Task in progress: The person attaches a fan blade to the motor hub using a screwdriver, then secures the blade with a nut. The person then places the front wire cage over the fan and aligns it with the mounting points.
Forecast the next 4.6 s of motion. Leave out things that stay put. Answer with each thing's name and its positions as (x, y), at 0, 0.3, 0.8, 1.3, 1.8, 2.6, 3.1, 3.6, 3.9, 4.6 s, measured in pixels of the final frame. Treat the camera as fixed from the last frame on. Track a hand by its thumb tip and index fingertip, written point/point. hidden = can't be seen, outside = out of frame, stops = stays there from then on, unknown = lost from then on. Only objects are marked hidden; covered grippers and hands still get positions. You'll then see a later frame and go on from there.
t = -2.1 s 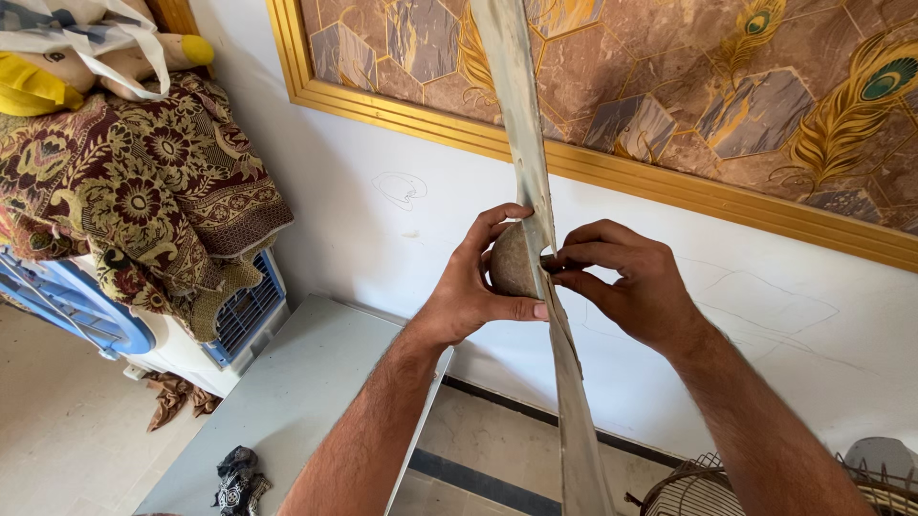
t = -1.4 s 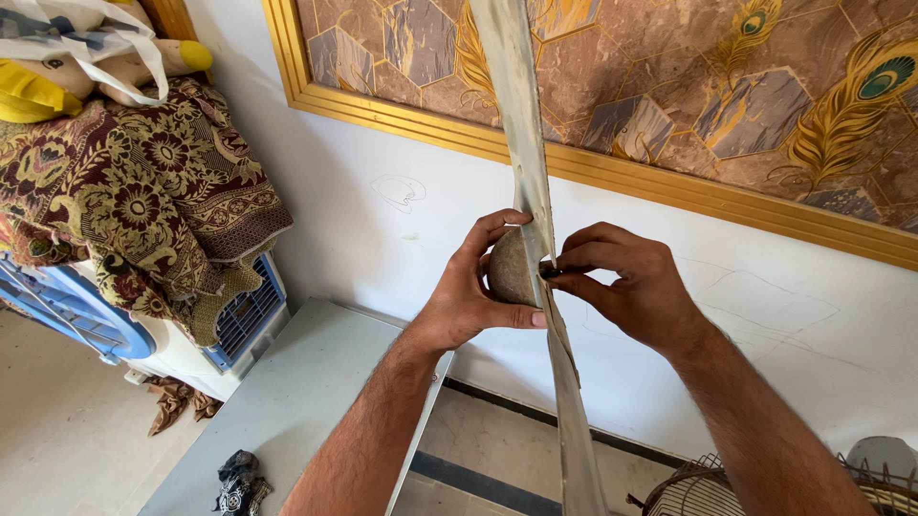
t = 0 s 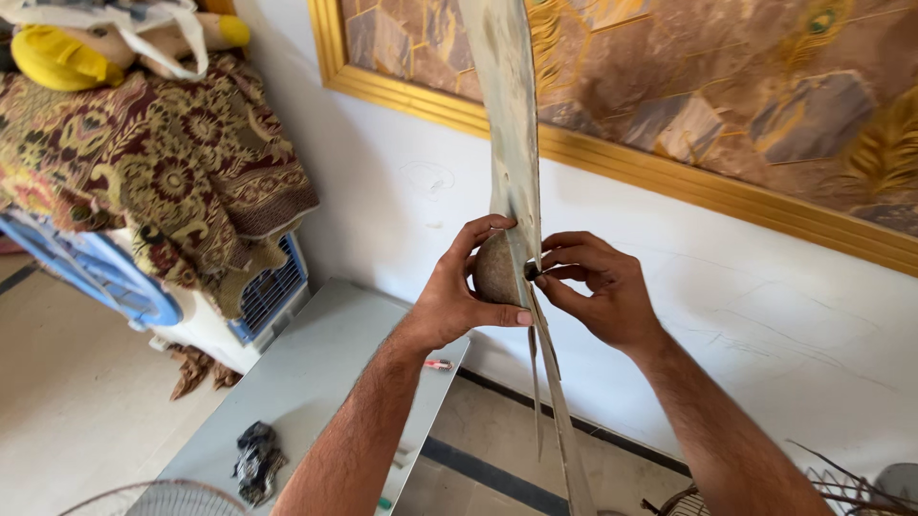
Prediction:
grey metal fan blade: (514, 269) (450, 309) (396, 348) (399, 347) (397, 344) stops
left hand: (532, 320)/(511, 221) (466, 347)/(440, 270) (414, 376)/(386, 325) (413, 371)/(392, 325) (409, 365)/(390, 323) stops
right hand: (542, 283)/(538, 261) (480, 310)/(472, 298) (418, 350)/(413, 347) (419, 351)/(415, 348) (417, 347)/(414, 342) (413, 343)/(410, 333) (411, 345)/(409, 340) stops

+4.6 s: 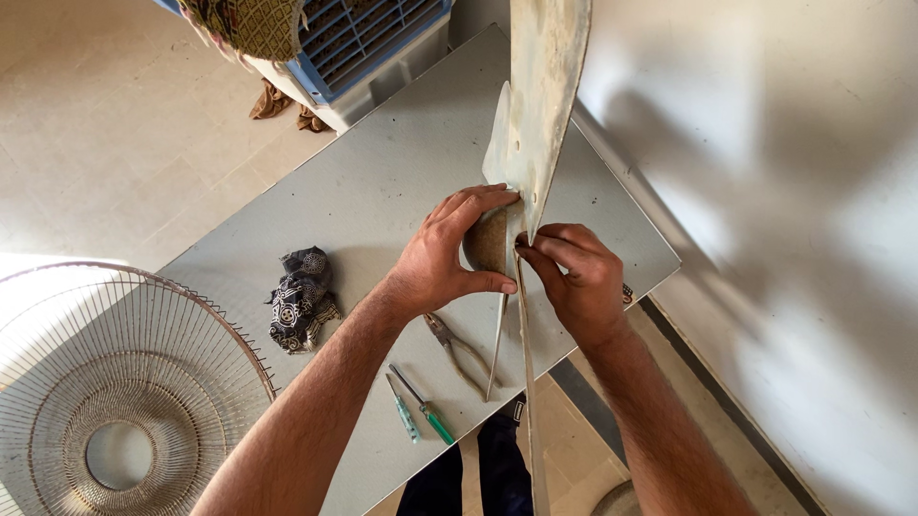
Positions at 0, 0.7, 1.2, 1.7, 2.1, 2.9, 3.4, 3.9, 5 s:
stars-and-stripes handled screwdriver: (627, 294) (627, 294) (627, 294) (627, 294) (590, 280) (611, 316) (576, 313) (560, 303) (543, 299)
right hand: (523, 249)/(527, 241) (524, 255)/(527, 245) (529, 248)/(531, 242) (542, 255)/(557, 211) (587, 299)/(601, 275) (625, 328)/(645, 306) (584, 336)/(613, 297) (568, 323)/(594, 286) (547, 316)/(566, 267)

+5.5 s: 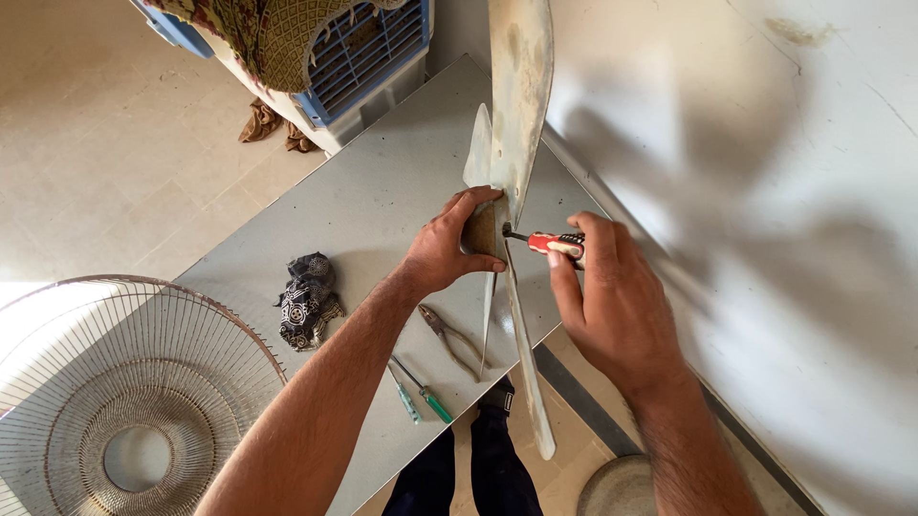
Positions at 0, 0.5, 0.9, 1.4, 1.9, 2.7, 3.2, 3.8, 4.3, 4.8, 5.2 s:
right hand: (555, 259)/(576, 224) (548, 274)/(565, 234) (546, 256)/(580, 239) (548, 258)/(591, 248) (548, 256)/(559, 233) (539, 257)/(563, 236) (538, 262)/(562, 244) (551, 266)/(565, 217) (534, 267)/(556, 235) (553, 263)/(566, 231) (553, 262)/(566, 231)

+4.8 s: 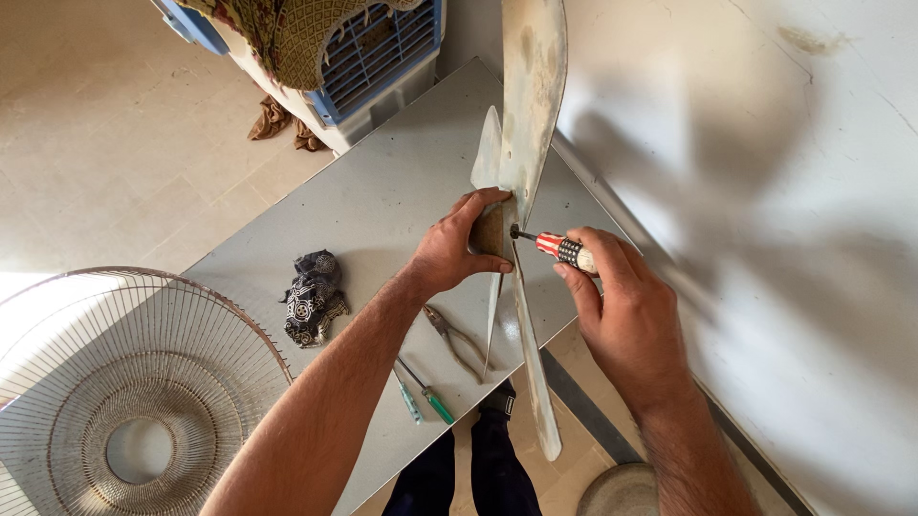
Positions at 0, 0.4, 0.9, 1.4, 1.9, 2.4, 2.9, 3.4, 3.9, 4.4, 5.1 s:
grey metal fan blade: (505, 229) (504, 231) (504, 230) (504, 231) (505, 233) (503, 232) (505, 232) (501, 233) (460, 266) (486, 288) (492, 287)
stars-and-stripes handled screwdriver: (552, 245) (552, 247) (549, 246) (547, 245) (545, 250) (544, 252) (550, 246) (546, 246) (584, 263) (594, 282) (580, 285)
left hand: (512, 271)/(506, 194) (511, 273)/(505, 195) (511, 274)/(506, 196) (513, 272)/(506, 195) (511, 276)/(505, 196) (511, 277)/(504, 196) (513, 275)/(507, 195) (510, 234)/(492, 198) (458, 279)/(453, 224) (467, 321)/(453, 265) (475, 318)/(464, 262)
right hand: (559, 267)/(573, 236) (559, 266)/(573, 236) (557, 268)/(571, 237) (555, 268)/(569, 237) (546, 269)/(567, 241) (549, 274)/(575, 247) (545, 261)/(584, 245) (542, 255)/(569, 233) (629, 250)/(616, 251) (639, 252)/(631, 268) (622, 257)/(615, 275)

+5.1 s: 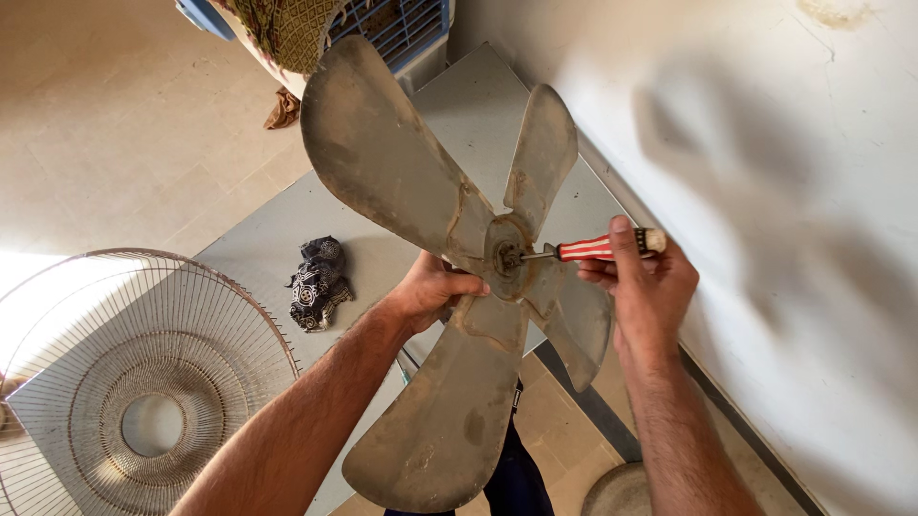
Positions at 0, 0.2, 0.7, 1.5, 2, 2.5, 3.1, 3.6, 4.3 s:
grey metal fan blade: (501, 258) (501, 253) (501, 252) outside hidden outside outside outside outside
stars-and-stripes handled screwdriver: (585, 249) (596, 249) (744, 324) outside hidden hidden outside outside outside
left hand: (485, 286)/(473, 236) (485, 284)/(472, 235) (497, 269)/(478, 216) (528, 394)/(465, 291) outside outside outside outside outside
right hand: (625, 221)/(619, 240) (649, 223)/(639, 239) (738, 271)/(768, 276) outside unknown

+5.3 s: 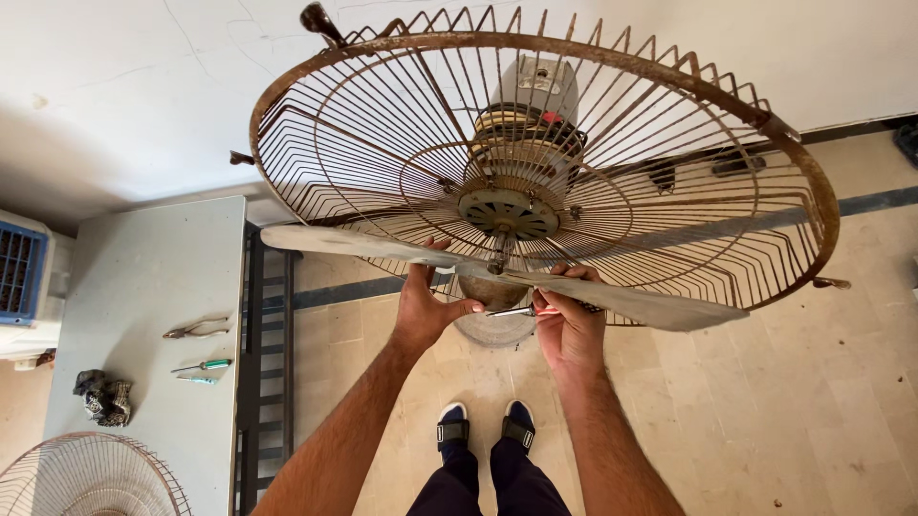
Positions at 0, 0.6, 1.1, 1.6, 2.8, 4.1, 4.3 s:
stars-and-stripes handled screwdriver: (545, 310) (545, 300) (547, 302) (556, 306) (552, 301) (496, 347) (486, 361)
left hand: (483, 311)/(431, 237) (483, 306)/(438, 252) (485, 306)/(439, 255) (493, 303)/(446, 250) (500, 298)/(452, 252) (497, 291)/(454, 241) (496, 289)/(453, 237)
right hand: (547, 290)/(574, 275) (546, 283)/(573, 272) (549, 281)/(573, 272) (536, 276)/(567, 260) (548, 269)/(569, 259) (500, 324)/(503, 310) (483, 335)/(488, 333)

